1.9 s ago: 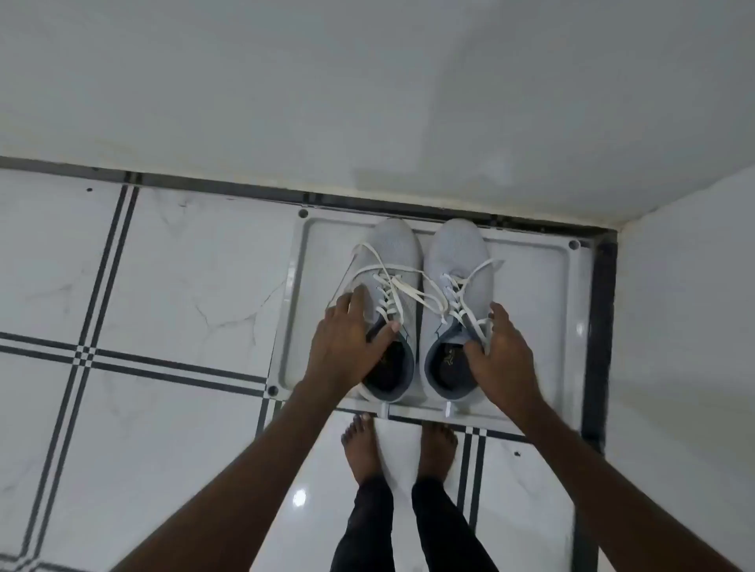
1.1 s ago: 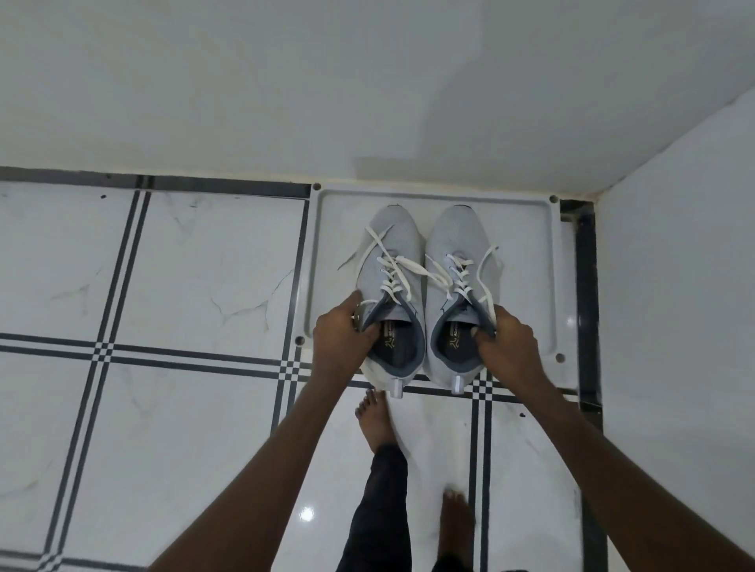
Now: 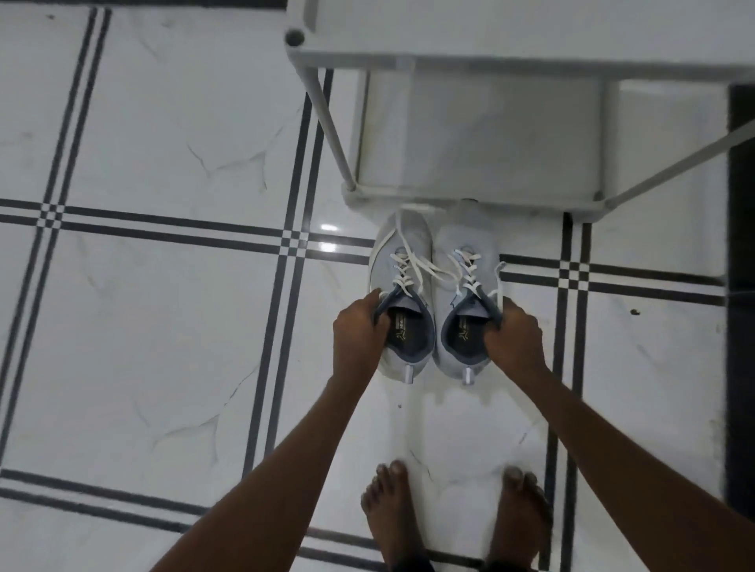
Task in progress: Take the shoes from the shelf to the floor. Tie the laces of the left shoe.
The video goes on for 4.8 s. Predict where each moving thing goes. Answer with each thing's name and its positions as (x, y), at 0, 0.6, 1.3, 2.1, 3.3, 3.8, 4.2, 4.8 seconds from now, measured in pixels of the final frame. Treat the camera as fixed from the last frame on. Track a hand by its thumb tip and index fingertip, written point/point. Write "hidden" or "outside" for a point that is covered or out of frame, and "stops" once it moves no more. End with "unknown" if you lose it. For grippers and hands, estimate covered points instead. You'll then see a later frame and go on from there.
gray sneaker with white laces: (402, 294) (360, 285) (360, 292) (353, 302) (347, 301) (344, 299) (344, 297) (347, 294)
left hand: (381, 314)/(386, 310) (347, 309)/(340, 291) (346, 303)/(343, 300) (315, 313)/(325, 311) (348, 274)/(350, 283) (318, 272)/(322, 264) (306, 269)/(315, 265) (335, 294)/(333, 290)
right hand: (496, 328)/(496, 319) (415, 294)/(426, 266) (382, 290)/(377, 294) (391, 294)/(385, 299) (326, 250)/(323, 258) (343, 272)/(331, 276) (356, 249)/(354, 257) (360, 295)/(353, 290)

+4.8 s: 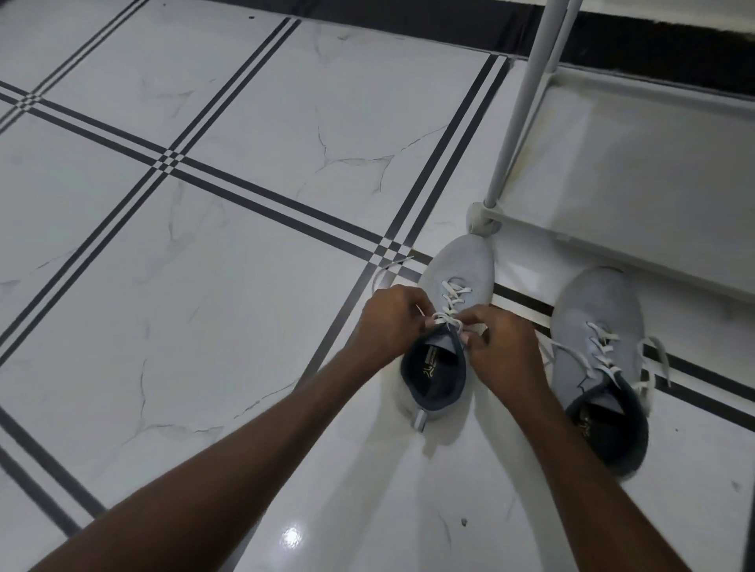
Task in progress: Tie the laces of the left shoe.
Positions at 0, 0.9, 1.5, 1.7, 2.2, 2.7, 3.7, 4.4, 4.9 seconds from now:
gray sneaker with white laces: (447, 326) (439, 334) (434, 334) (435, 333) (436, 335) (441, 338) (437, 343) (435, 346) (427, 351)
left hand: (434, 320)/(430, 315) (391, 346)/(388, 347) (434, 288)/(436, 295) (426, 294)/(439, 291) (437, 307)/(443, 309) (442, 308)/(441, 321) (392, 341)/(383, 350) (394, 348)/(412, 345) (362, 370)/(379, 381)
right hand: (464, 333)/(457, 324) (482, 349)/(481, 350) (452, 301)/(449, 305) (446, 301)/(441, 293) (444, 310)/(434, 290) (452, 315)/(457, 306) (488, 341)/(484, 347) (492, 320)/(464, 319) (488, 342)/(497, 346)

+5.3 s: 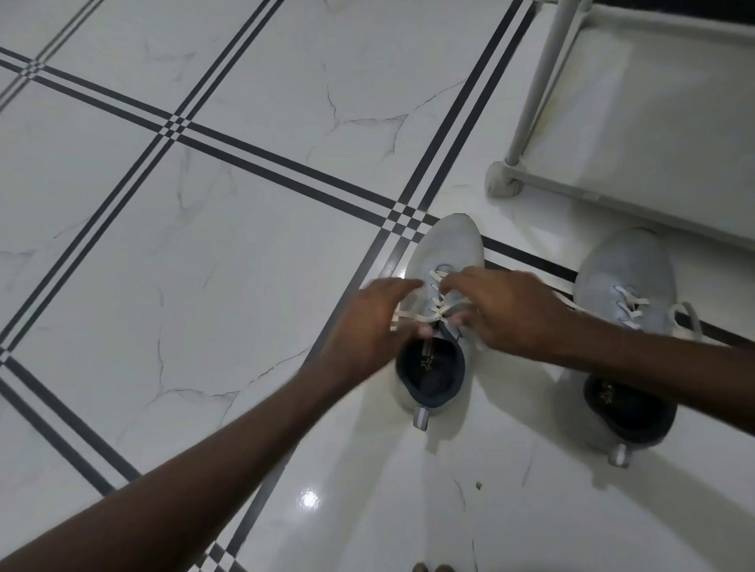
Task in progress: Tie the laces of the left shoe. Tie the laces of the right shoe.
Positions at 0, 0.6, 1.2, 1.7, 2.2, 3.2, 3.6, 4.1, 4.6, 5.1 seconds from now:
gray sneaker with white laces: (440, 314) (438, 313) (446, 299) (461, 295) stops
gray sneaker with white laces: (624, 339) (624, 339) (624, 339) (635, 340) (632, 344) (630, 334) (660, 336) (648, 332) (647, 333) (630, 334)
left hand: (427, 328)/(420, 290) (421, 309)/(425, 311) (418, 301)/(410, 314) (517, 276)/(514, 273) (593, 323)/(605, 326) (584, 306)/(587, 313) (675, 296)/(682, 309) (679, 264)/(658, 288) (663, 263)/(658, 270) (568, 299)/(552, 262)
right hand: (452, 314)/(445, 291) (454, 302)/(470, 318) (476, 297)/(469, 301) (626, 289)/(624, 295) (688, 357)/(691, 366) (676, 321)/(657, 337) (745, 235)/(718, 242) (688, 303)/(683, 314) (677, 282)/(652, 288) (722, 337)/(718, 338)

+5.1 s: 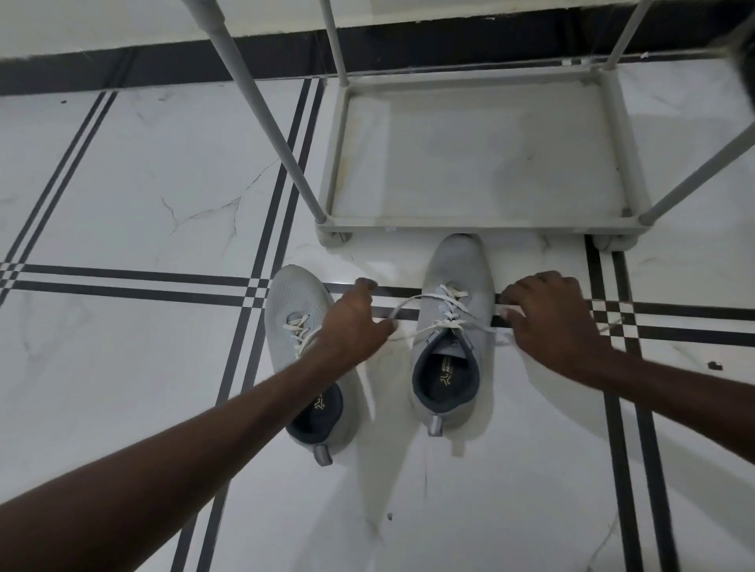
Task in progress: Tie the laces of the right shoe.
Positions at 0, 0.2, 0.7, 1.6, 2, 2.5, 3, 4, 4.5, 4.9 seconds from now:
left hand: (393, 321)/(376, 294) (431, 346)/(425, 334) (429, 330)/(425, 327) (395, 348)/(393, 351) (421, 309)/(429, 305) (433, 308)/(445, 295) (448, 303)/(455, 311) (441, 323)/(436, 322) (406, 349)/(402, 341) (416, 333)/(421, 339)
right hand: (509, 310)/(510, 310) (469, 329)/(460, 323) (468, 331)/(465, 327) (498, 340)/(505, 345) (481, 318)/(475, 322) (457, 309)/(438, 295) (458, 312)/(443, 292) (469, 319)/(461, 320) (500, 329)/(504, 329) (486, 332)/(491, 333)

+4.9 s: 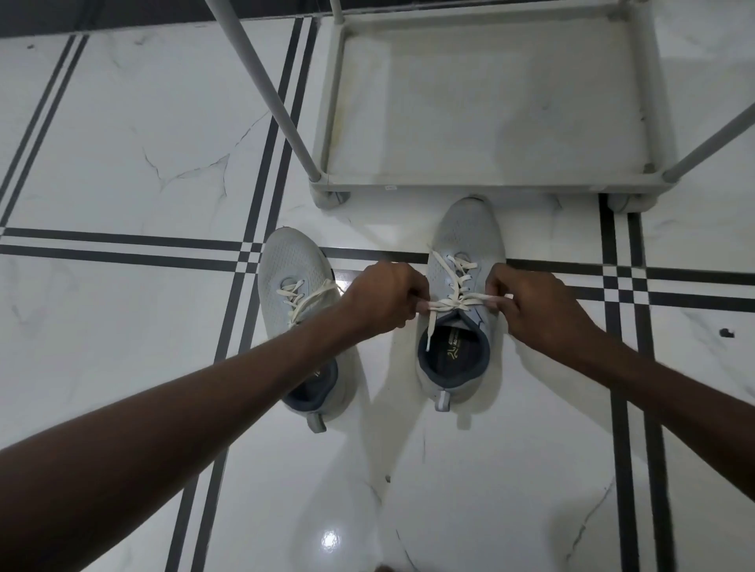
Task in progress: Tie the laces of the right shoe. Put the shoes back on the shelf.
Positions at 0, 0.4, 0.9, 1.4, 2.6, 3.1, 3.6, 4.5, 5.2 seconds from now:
gray sneaker with white laces: (460, 298) (461, 298) (462, 300) (462, 301) (470, 313) (464, 320) (464, 318) (376, 317) hidden
left hand: (417, 299)/(422, 305) (435, 298)/(420, 301) (426, 306)/(406, 322) (420, 317)/(400, 327) (448, 317)/(442, 302) (439, 324)/(421, 327) (352, 280)/(337, 264) (280, 387)/(280, 345) unknown
right hand: (491, 298)/(496, 299) (482, 298)/(491, 301) (482, 288)/(506, 313) (486, 295)/(499, 312) (487, 317)/(498, 324) (495, 325)/(497, 335) (492, 346)/(519, 352) (407, 353)/(414, 342) unknown

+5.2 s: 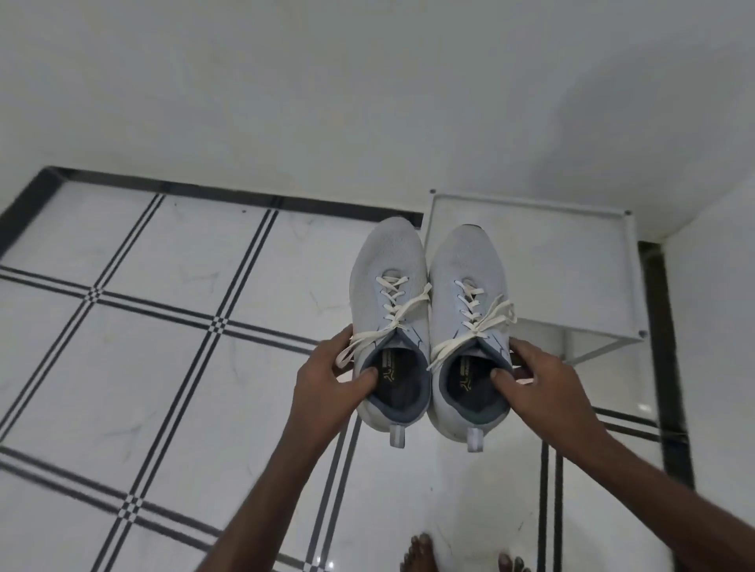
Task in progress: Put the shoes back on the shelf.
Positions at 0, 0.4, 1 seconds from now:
gray sneaker with white laces: (390, 323) (504, 178) (517, 213)
gray sneaker with white laces: (470, 330) (616, 179) (579, 210)
left hand: (373, 376)/(365, 326) (492, 215)/(495, 179) (514, 229)/(514, 221)
right hand: (495, 371)/(490, 352) (655, 222)/(646, 213) (600, 238)/(601, 239)

